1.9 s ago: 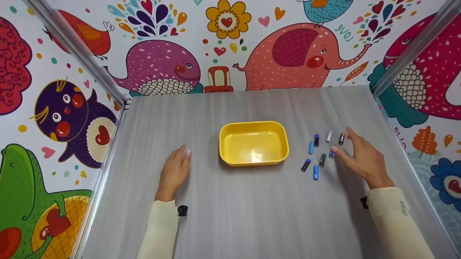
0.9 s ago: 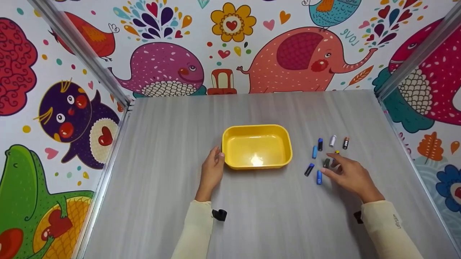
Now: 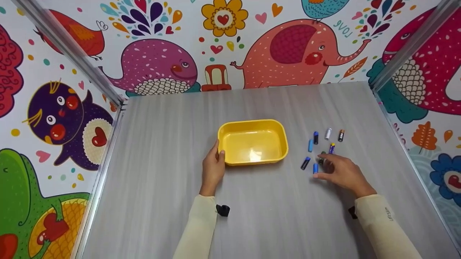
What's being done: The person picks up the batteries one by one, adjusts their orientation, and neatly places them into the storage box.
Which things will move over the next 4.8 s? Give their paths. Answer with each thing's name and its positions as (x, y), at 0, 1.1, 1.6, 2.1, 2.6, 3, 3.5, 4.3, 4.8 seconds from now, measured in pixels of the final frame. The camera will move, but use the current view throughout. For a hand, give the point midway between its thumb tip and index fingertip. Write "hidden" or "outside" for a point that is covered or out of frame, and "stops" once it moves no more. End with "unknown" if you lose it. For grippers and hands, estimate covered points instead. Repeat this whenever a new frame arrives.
bright blue battery: (316, 169) (316, 170) (316, 170) (311, 166) (301, 156) (286, 146) (265, 141) (243, 136) (235, 138)
right hand: (314, 171) (313, 176) (313, 176) (308, 172) (298, 161) (283, 151) (263, 146) (241, 141) (232, 143)

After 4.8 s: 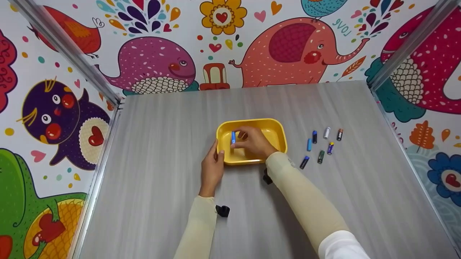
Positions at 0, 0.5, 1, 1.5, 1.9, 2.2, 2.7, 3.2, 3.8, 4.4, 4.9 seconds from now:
bright blue battery: (233, 137) (226, 140) (224, 142) stops
right hand: (231, 143) (224, 144) (221, 146) (222, 148) (222, 149) (222, 150) (223, 149) (223, 148) (225, 139) (256, 132) (289, 123)

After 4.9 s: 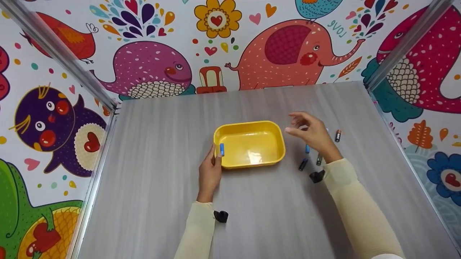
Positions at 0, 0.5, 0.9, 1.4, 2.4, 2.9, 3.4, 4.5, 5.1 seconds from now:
black battery with orange end: (338, 136) (338, 136) (338, 136) (338, 136) (338, 136) (338, 134) (338, 135) (342, 133) (334, 127)
right hand: (286, 126) (311, 125) (325, 127) (335, 130) (335, 138) (334, 138) (334, 140) (338, 138) (332, 132)

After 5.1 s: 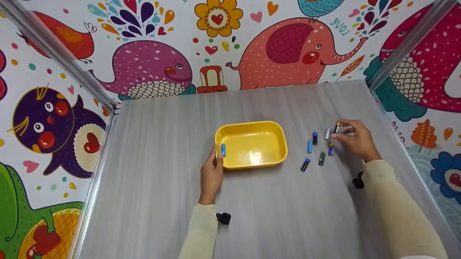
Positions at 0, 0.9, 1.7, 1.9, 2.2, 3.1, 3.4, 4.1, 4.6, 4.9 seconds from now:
black battery with orange end: (337, 127) (307, 122) (286, 123) (281, 123) (270, 124) (247, 133) (243, 135) (232, 139) (228, 141) (227, 143)
right hand: (334, 132) (304, 126) (284, 127) (279, 127) (268, 128) (245, 138) (240, 140) (230, 144) (225, 146) (225, 148)

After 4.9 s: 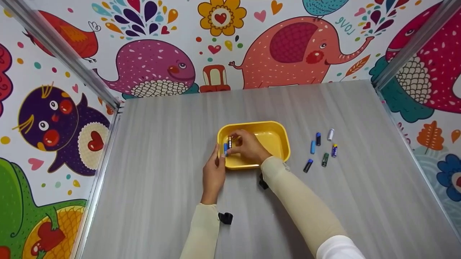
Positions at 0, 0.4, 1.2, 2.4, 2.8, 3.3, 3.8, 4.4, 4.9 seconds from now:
right hand: (227, 148) (228, 150) (228, 153) (227, 154) (227, 150) (230, 140) (239, 134) (271, 130) (304, 125)

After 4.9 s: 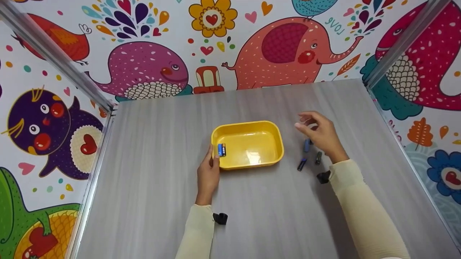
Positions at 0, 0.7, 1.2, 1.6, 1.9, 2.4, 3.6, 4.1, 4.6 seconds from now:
white battery: (324, 132) (324, 132) (324, 132) (324, 132) (324, 132) (324, 132) (325, 131) (319, 124) (303, 121)
right hand: (296, 124) (317, 127) (321, 132) (322, 134) (321, 134) (321, 136) (321, 136) (317, 128) (300, 125)

